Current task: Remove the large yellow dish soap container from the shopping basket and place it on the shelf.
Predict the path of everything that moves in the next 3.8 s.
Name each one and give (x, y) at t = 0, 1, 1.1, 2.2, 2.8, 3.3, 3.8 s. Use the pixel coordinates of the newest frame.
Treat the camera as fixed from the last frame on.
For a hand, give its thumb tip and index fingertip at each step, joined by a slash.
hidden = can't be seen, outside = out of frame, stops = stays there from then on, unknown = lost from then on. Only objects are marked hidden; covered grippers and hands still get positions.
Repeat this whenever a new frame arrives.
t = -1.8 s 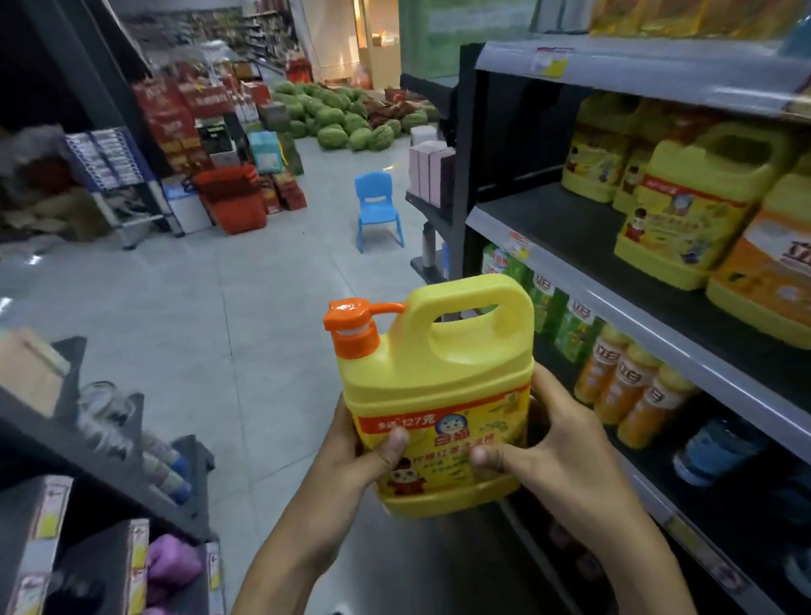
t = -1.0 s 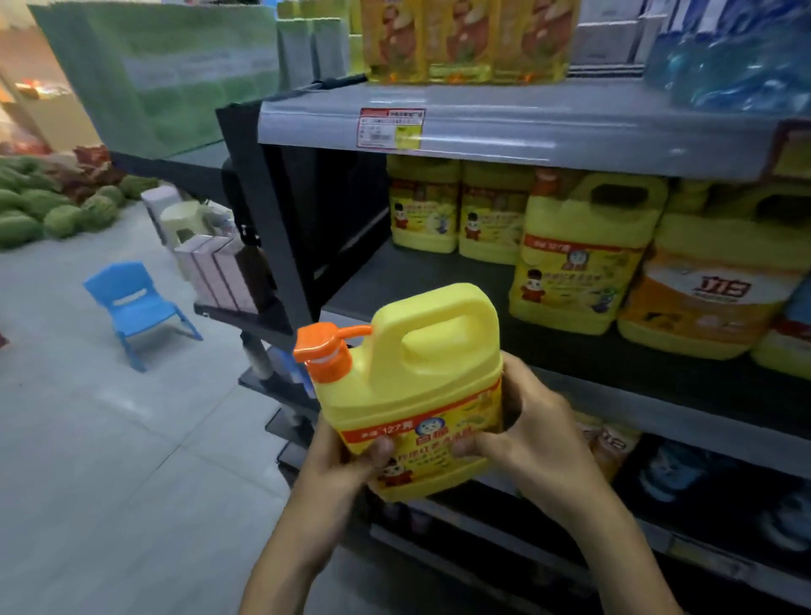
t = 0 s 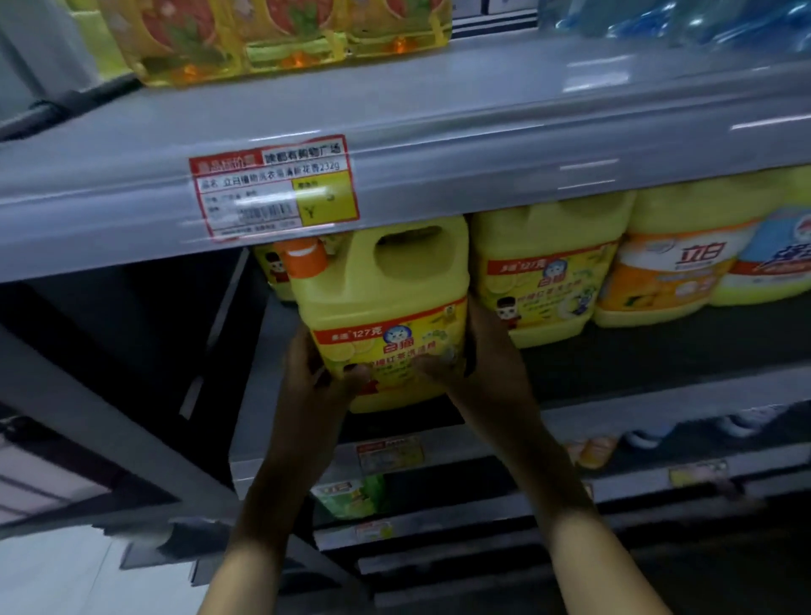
large yellow dish soap jug with orange pump: (384, 314) (405, 291) (403, 293) (396, 285) stops
left hand: (373, 366)/(344, 317) (377, 361)/(361, 342) (378, 362)/(360, 343) (460, 487)/(466, 492) outside outside outside
right hand: (415, 352)/(445, 291) (458, 353)/(466, 362) (458, 354)/(465, 364) (578, 531)/(563, 518) outside unknown

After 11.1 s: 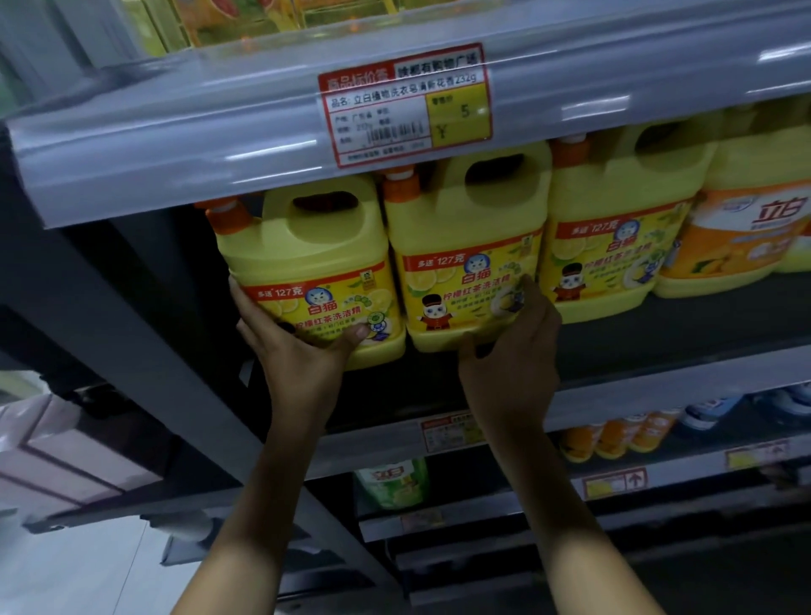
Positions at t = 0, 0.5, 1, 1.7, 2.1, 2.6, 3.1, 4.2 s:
large yellow dish soap jug with orange pump: (317, 276) (317, 273) (319, 274) (332, 287) stops
left hand: (369, 326)/(238, 276) (371, 348)/(282, 316) (367, 348)/(284, 318) (506, 516)/(509, 507) outside outside outside outside
right hand: (467, 338)/(525, 279) (459, 340)/(537, 285) (460, 336)/(536, 284) (665, 574)/(650, 574) outside unknown

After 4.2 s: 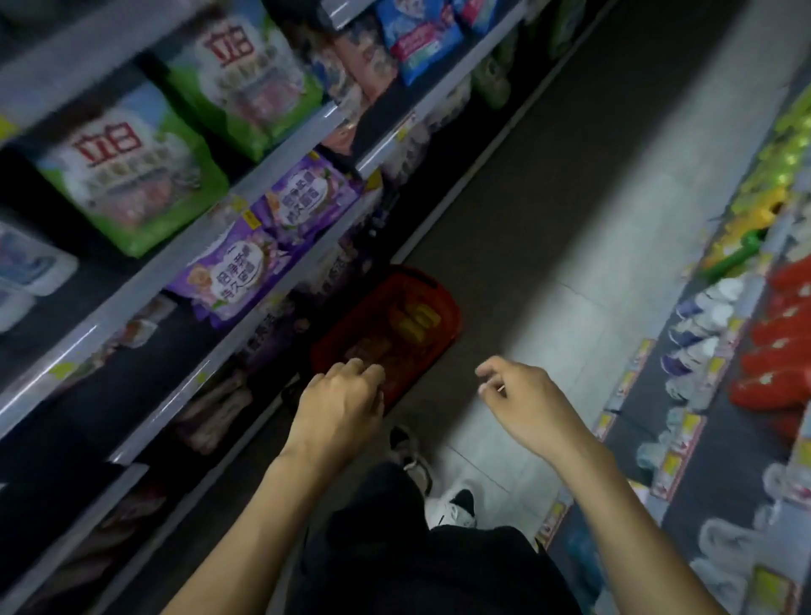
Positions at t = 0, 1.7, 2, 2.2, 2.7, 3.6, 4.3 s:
large yellow dish soap jug with orange pump: (413, 323) hidden (376, 200) (350, 135) outside outside hidden

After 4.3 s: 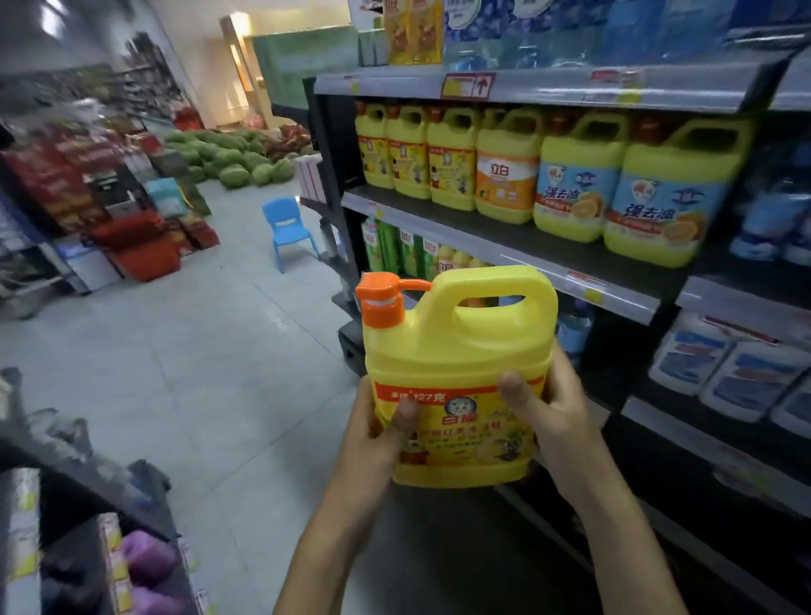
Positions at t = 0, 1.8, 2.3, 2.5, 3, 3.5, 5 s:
large yellow dish soap jug with orange pump: (459, 378) (428, 155) (438, 163) (443, 166) (443, 166) (444, 166) hidden
left hand: (419, 399)/(415, 359) (412, 166)/(422, 155) (418, 181)/(426, 166) (417, 195)/(428, 177) (418, 194)/(430, 179) (404, 222)/(411, 202) outside
right hand: (504, 369)/(495, 319) (422, 158)/(454, 142) (432, 185)/(463, 169) (431, 203)/(466, 181) (429, 198)/(467, 179) (426, 233)/(434, 232) outside

